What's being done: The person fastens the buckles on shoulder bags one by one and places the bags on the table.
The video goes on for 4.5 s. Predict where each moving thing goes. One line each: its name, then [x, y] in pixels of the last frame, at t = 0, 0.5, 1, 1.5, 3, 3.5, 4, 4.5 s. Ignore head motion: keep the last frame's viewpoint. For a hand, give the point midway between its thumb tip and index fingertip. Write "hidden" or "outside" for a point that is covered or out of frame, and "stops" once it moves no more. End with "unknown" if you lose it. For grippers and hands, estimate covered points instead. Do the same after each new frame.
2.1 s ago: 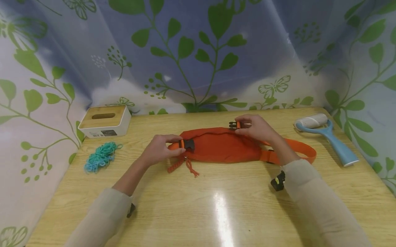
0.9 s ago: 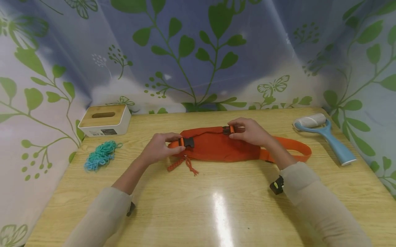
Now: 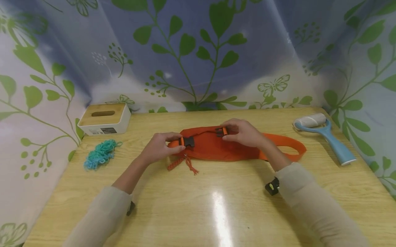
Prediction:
right hand: [220, 132] [215, 134] [210, 135] [209, 136] [202, 139] [200, 139] stops

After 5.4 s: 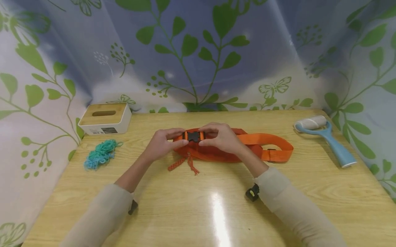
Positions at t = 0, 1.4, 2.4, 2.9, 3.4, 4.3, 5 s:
left hand: [188, 136] [189, 138] [190, 143] [190, 144] stops
right hand: [199, 136] [199, 138] [200, 142] [200, 144] [201, 147] stops

